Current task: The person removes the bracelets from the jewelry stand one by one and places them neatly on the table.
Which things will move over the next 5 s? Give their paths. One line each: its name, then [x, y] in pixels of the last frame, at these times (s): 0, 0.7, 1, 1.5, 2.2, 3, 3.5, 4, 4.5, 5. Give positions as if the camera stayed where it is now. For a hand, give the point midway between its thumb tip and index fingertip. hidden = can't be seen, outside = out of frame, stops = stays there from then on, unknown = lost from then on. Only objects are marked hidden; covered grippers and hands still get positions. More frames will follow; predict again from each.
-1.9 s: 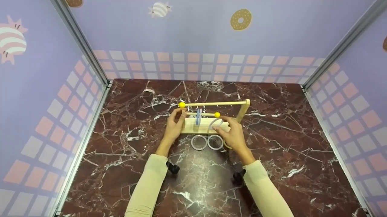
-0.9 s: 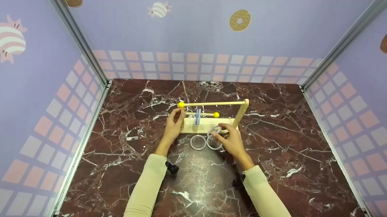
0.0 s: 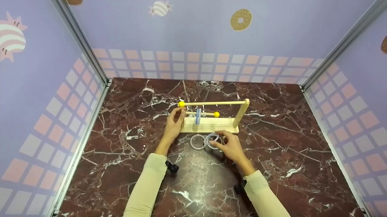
pale lavender bracelet: [212, 140] [208, 149] [205, 153] [202, 156] stops
right hand: [211, 134] [207, 144] [206, 148] [202, 151] [201, 154] [200, 155] [200, 155] [201, 149] [206, 126] [200, 111]

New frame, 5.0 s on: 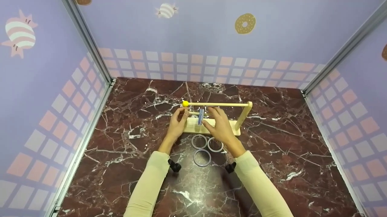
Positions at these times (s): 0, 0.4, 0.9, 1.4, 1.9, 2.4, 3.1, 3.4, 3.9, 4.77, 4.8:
light periwinkle bracelet: [202, 117] [202, 116] [203, 117] [203, 117] [203, 117] [203, 117] [212, 115] [218, 115] [223, 124] [223, 154] [222, 155]
right hand: [202, 112] [198, 110] [197, 112] [197, 113] [197, 113] [197, 113] [206, 111] [212, 111] [220, 117] [220, 148] [220, 149]

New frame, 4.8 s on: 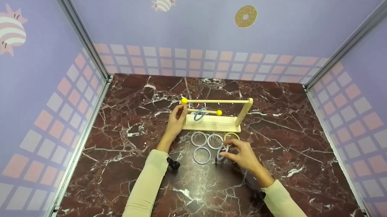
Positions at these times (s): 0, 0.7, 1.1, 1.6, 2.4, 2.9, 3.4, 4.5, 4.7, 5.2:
right hand: [220, 146] [217, 150] [217, 151] [217, 152] [216, 154] [217, 157] [217, 155] [203, 117] [199, 114] [195, 112]

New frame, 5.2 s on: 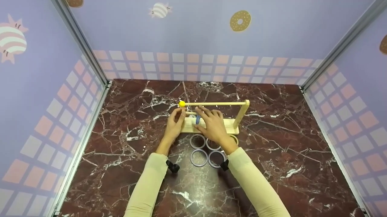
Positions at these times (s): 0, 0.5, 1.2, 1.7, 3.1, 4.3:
darker blue bracelet: [198, 118] [201, 118] [213, 120] [218, 126] [233, 154] [234, 156]
right hand: [193, 115] [195, 115] [210, 115] [216, 123] [232, 154] [231, 154]

